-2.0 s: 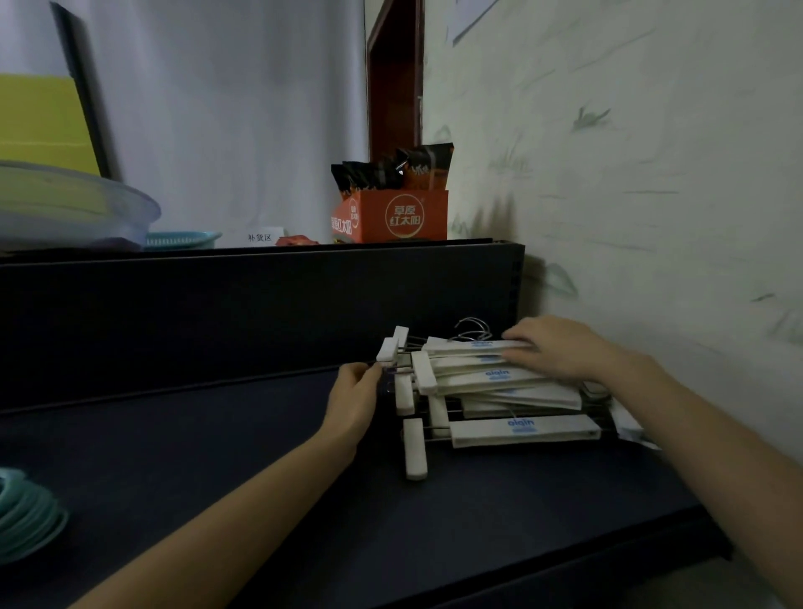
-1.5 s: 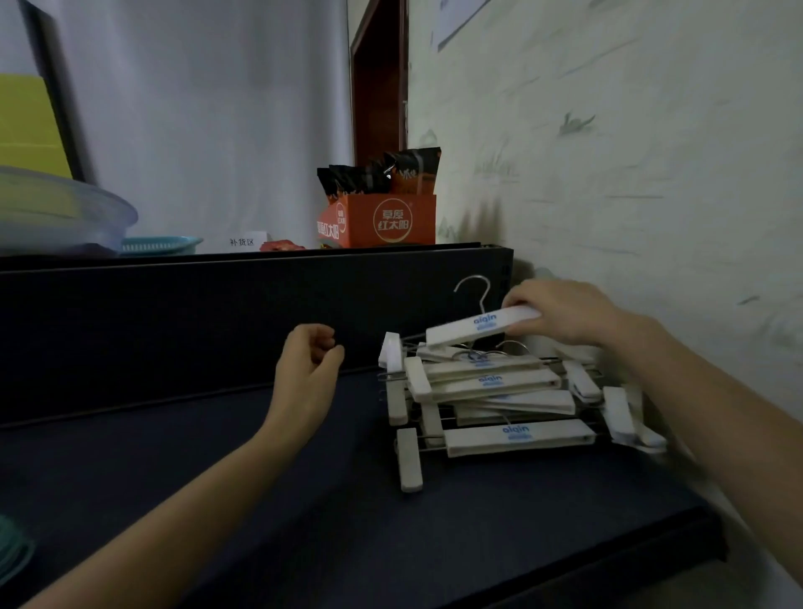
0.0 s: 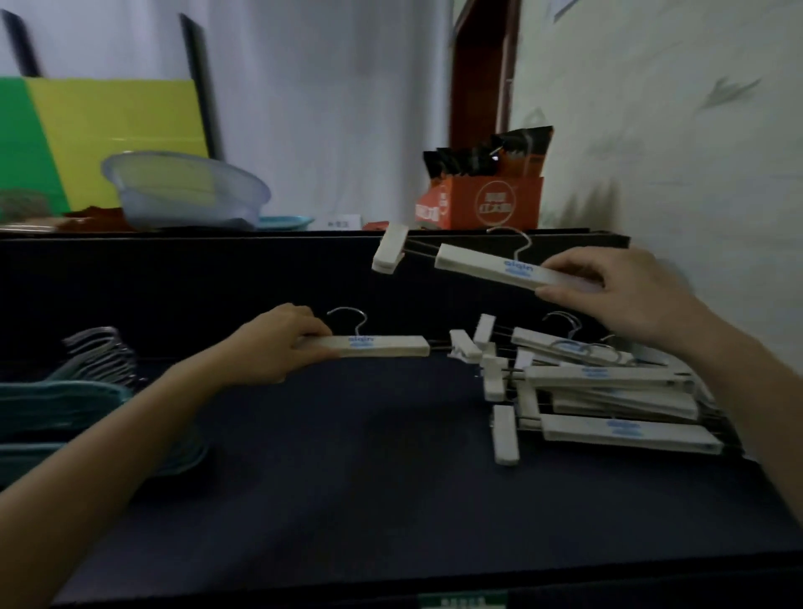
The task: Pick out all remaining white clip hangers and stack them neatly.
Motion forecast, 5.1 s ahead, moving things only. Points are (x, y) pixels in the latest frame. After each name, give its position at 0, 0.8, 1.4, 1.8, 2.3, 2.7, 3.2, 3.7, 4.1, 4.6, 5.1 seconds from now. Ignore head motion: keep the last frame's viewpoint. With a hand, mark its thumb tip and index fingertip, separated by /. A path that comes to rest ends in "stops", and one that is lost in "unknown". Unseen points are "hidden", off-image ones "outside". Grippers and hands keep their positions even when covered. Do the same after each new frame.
white clip hanger: (518, 270) (426, 338) (364, 430) (338, 430) (336, 423) stops
white clip hanger: (363, 345) (332, 382) (331, 373) stops
white clip hanger: (597, 375) (597, 375) (597, 375) (597, 375) (597, 375) (597, 375) (597, 375) (597, 373) (521, 321) (345, 366) (337, 381)
left hand: (339, 347)/(339, 337) (311, 386)/(317, 380) (308, 374)/(305, 368) (273, 359)/(280, 356) (271, 356)/(278, 352) (298, 357)/(304, 353) (443, 361)/(445, 362) (460, 363)/(461, 363) (357, 318)/(360, 317) (243, 326)/(249, 326) (255, 328)/(261, 328)
right hand: (533, 287)/(531, 270) (444, 352)/(442, 327) (379, 432)/(377, 402) (351, 435)/(353, 406) (349, 427)/(349, 401) (357, 418)/(359, 382) (588, 357)/(582, 336) (613, 378)/(603, 360) (535, 326)/(529, 305) (353, 367)/(357, 348) (346, 385)/(349, 364)

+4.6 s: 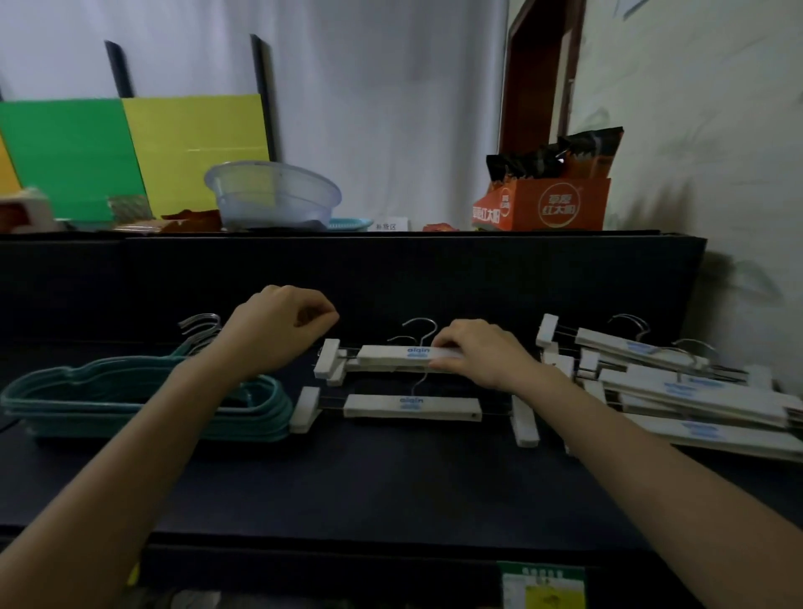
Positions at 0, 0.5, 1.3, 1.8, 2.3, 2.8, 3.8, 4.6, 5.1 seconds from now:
white clip hanger: (418, 355) (408, 370) (410, 377) stops
white clip hanger: (684, 394) (684, 394) (684, 394) (684, 394) (735, 350) outside (536, 349) (423, 422) (408, 438)
white clip hanger: (706, 434) (706, 434) (706, 434) (706, 434) (704, 433) (715, 422) (422, 478) (414, 492) (420, 490)
left hand: (336, 314)/(339, 315) (346, 316)/(348, 317) (384, 322)/(386, 324) (556, 387)/(556, 375) (680, 442)/(655, 408) (700, 436)/(695, 410) (409, 502)/(425, 449) (346, 525)/(368, 488) (334, 521)/(349, 498)
right hand: (425, 357)/(426, 340) (418, 374)/(418, 355) (428, 376)/(426, 348) (681, 372)/(680, 353) (750, 368)/(742, 354) outside (571, 384)/(555, 345) (451, 436)/(443, 405) (433, 447)/(424, 420)

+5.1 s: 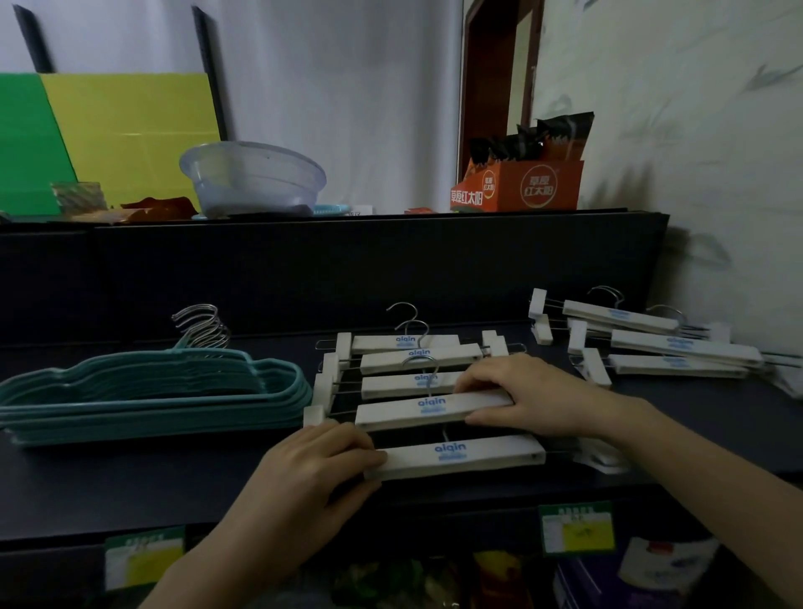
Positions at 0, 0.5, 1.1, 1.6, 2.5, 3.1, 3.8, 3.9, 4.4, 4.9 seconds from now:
white clip hanger: (621, 318) (621, 318) (621, 318) (621, 316) (603, 277) (612, 263) (590, 259) (596, 245) (686, 164) (777, 181)
white clip hanger: (680, 345) (680, 345) (680, 345) (680, 345) (664, 336) (674, 336) (670, 318) (670, 318) (677, 327) (646, 305)
left hand: (380, 490)/(392, 467) (378, 502)/(392, 476) (514, 345)/(513, 349) (594, 324)/(582, 325) (598, 333)/(591, 314) (602, 330)/(597, 323) (609, 314)/(597, 310) (608, 313)/(595, 311) (607, 320)/(595, 315) (584, 317)/(573, 321)
right hand: (460, 414)/(446, 391) (455, 418)/(444, 394) (639, 315)/(626, 312) (644, 317)/(636, 301) (608, 293)/(601, 284) (616, 281)/(614, 266) (597, 275)/(601, 258) (598, 265)/(600, 251) (661, 185)/(662, 176) (759, 199)/(752, 203)

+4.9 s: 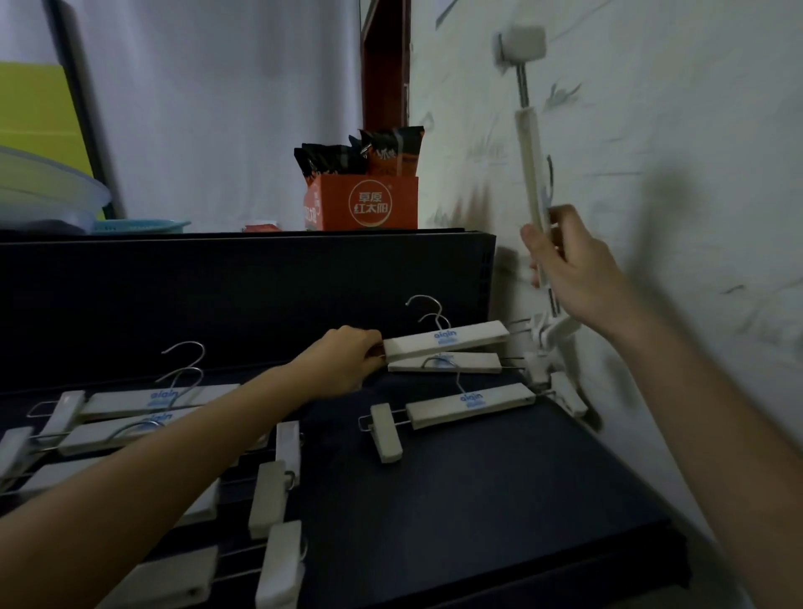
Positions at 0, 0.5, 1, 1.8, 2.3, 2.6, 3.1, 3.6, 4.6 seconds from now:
white clip hanger: (538, 201) (549, 315) (480, 391) (481, 385) (480, 363) (467, 374) (443, 395) (442, 398) (549, 317)
white clip hanger: (445, 339) (436, 344) (430, 345) (425, 336) (421, 312) (401, 320) (390, 350) (390, 325) (421, 385)
white clip hanger: (472, 403) (472, 403) (472, 403) (465, 401) (457, 380) (447, 395) (425, 417) (433, 423) (433, 423)
left hand: (387, 354)/(378, 359) (377, 353)/(366, 355) (368, 355)/(362, 349) (368, 352)/(360, 354) (359, 334)/(356, 338) (343, 344)/(333, 348) (325, 362)/(318, 369) (336, 343)/(320, 341) (361, 407)/(357, 390)
right hand: (525, 221)/(527, 225) (534, 337)/(562, 348) (483, 405)/(475, 385) (482, 407)/(474, 382) (478, 384)/(469, 355) (468, 396)/(457, 367) (443, 415)/(436, 387) (439, 420)/(437, 394) (537, 349)/(557, 349)

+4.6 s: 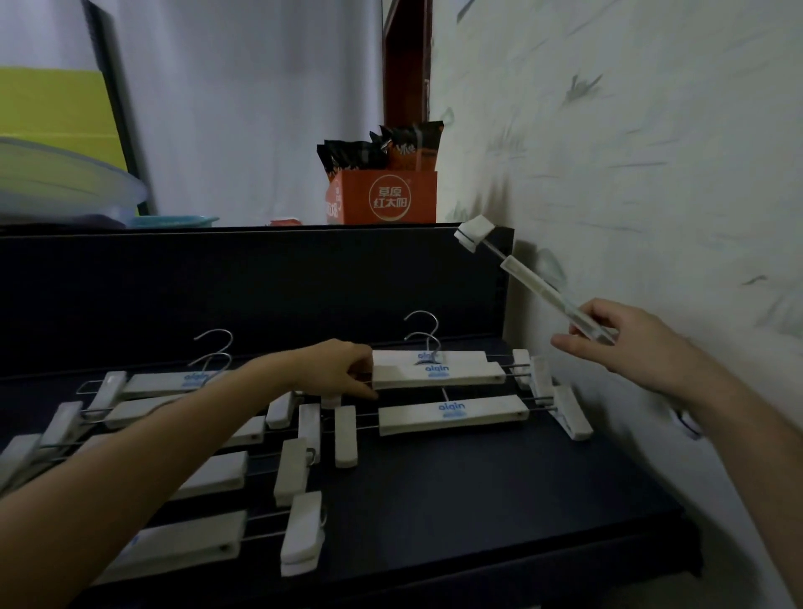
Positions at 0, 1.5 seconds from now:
white clip hanger: (565, 308) (505, 286)
left hand: (378, 393)/(375, 377) (334, 302)/(339, 297)
right hand: (552, 339)/(573, 339) (492, 305)/(511, 279)

